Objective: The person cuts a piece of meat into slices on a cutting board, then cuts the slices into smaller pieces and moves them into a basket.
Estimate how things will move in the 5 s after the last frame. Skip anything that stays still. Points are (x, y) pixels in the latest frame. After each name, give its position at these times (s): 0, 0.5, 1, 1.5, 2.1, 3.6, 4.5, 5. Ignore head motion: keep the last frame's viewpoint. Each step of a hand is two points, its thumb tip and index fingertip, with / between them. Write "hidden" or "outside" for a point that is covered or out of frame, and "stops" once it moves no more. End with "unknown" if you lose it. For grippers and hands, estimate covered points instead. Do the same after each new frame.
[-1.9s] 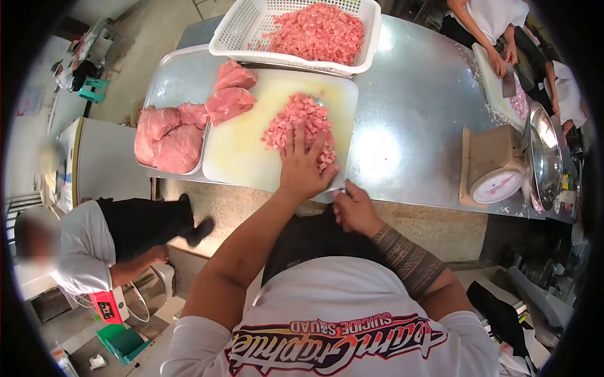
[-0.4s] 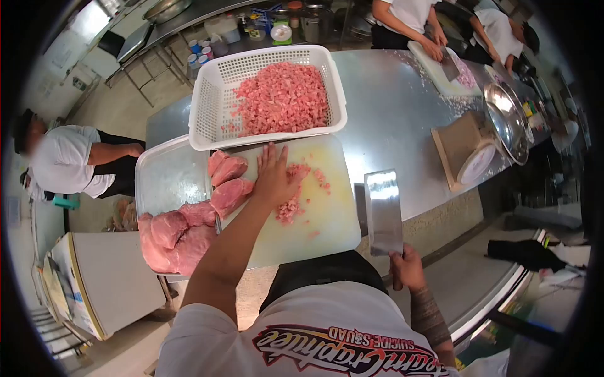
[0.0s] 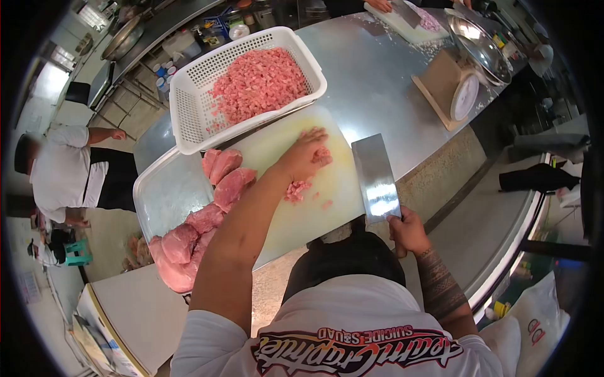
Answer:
steel cleaver: (377, 179) (349, 168) (310, 180) (321, 125) (386, 133) (382, 125) (344, 152) (330, 170)
small pile of diced meat: (308, 172) (317, 180) (306, 181) (279, 60) hidden hidden hidden hidden
left hand: (330, 161)/(326, 134) (317, 197)/(306, 161) (327, 192)/(310, 165) (293, 63)/(276, 43) (307, 141)/(310, 134) (375, 176)/(374, 170) (207, 192)/(204, 193) (223, 183)/(223, 198)
right hand: (389, 217)/(388, 218) (368, 204)/(366, 203) (323, 226)/(322, 223) (345, 161)/(341, 160) (403, 167)/(403, 167) (402, 154)/(401, 156) (379, 189)/(381, 184) (360, 207)/(366, 202)

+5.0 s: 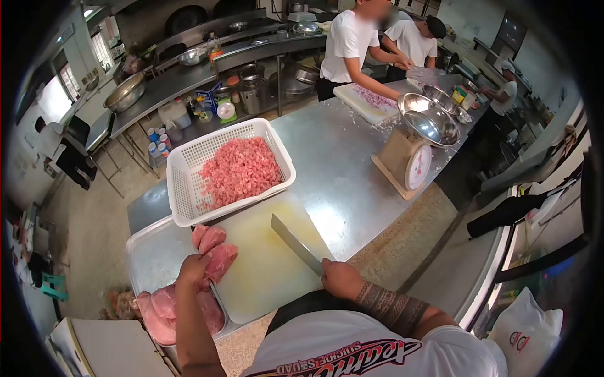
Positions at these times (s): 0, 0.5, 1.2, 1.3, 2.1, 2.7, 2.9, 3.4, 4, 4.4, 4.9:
steel cleaver: (298, 246) (293, 246) (274, 250) (274, 248) (289, 249) (283, 249) (283, 250) (284, 246) (282, 245) (271, 249) (266, 252)
piece of raw pork: (220, 261) (240, 266) (279, 259) stops
left hand: (211, 253)/(210, 266) (238, 268)/(229, 255) (280, 259)/(265, 258) (281, 260)/(263, 260) (295, 268)/(264, 246) (296, 269)/(267, 248) (295, 269)/(266, 248) (283, 270)/(265, 248) (284, 271)/(263, 254) stops
right hand: (325, 274)/(329, 270) (324, 273)/(325, 267) (318, 263)/(315, 257) (318, 261)/(316, 255) (333, 261)/(330, 256) (331, 267)/(325, 260) (330, 266)/(324, 259) (332, 261)/(326, 255) (339, 260)/(336, 252) (327, 262)/(319, 255) (316, 261)/(311, 257)

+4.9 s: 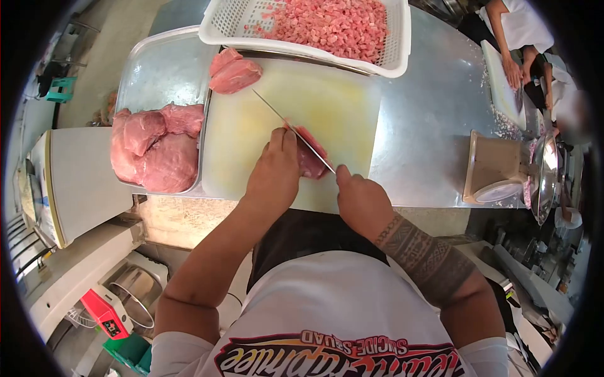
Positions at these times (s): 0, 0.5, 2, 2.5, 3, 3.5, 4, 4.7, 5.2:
steel cleaver: (296, 133) (318, 144) (320, 132) (373, 145) (371, 146) (318, 166) (280, 126) (307, 160) (282, 134)
piece of raw pork: (309, 153) (307, 150) (314, 146) (316, 144) (316, 144) (314, 143) stops
left hand: (300, 170)/(288, 136) (305, 170)/(286, 133) (302, 169)/(290, 138) (290, 107)/(308, 95) (299, 118)/(309, 101) (299, 167)/(288, 144) stops
right hand: (347, 190)/(345, 181) (367, 201)/(369, 192) (365, 196)/(370, 185) (379, 213)/(387, 206) (376, 218)/(386, 212) (378, 238)/(380, 229) (325, 178)/(326, 169) (373, 230)/(373, 218) (333, 191)/(334, 181)

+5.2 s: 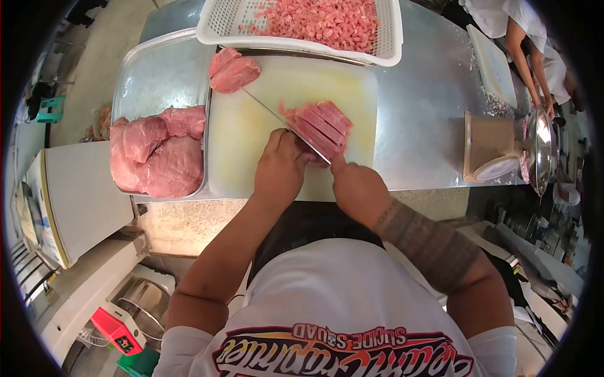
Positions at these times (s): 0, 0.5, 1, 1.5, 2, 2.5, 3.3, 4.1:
steel cleaver: (288, 127) (312, 148) (315, 126) (321, 141) (316, 139) (336, 152) (297, 129) (371, 116)
piece of raw pork: (317, 132) (321, 133) (329, 127) (327, 126) (324, 126) (327, 126) (323, 127) (322, 130)
left hand: (309, 155)/(294, 135) (308, 158)/(294, 139) (298, 158)/(304, 151) (292, 159)/(278, 153) (298, 141)/(271, 132) (305, 147)/(293, 137) (303, 149)/(291, 136) (307, 167)/(297, 128)
right hand: (342, 179)/(342, 169) (362, 198)/(361, 188) (363, 177)/(361, 163) (358, 197)/(360, 187) (362, 188)/(365, 179) (394, 210)/(399, 201) (352, 189)/(354, 176) (397, 191)/(402, 182)

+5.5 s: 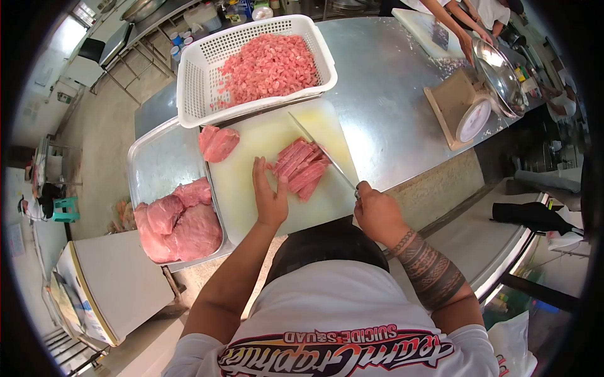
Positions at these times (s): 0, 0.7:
steel cleaver: (323, 152) (297, 157)
piece of raw pork: (301, 168) (289, 171)
left hand: (285, 178)/(262, 159) (296, 166)/(267, 158)
right hand: (361, 203)/(365, 197) (344, 195)/(342, 188)

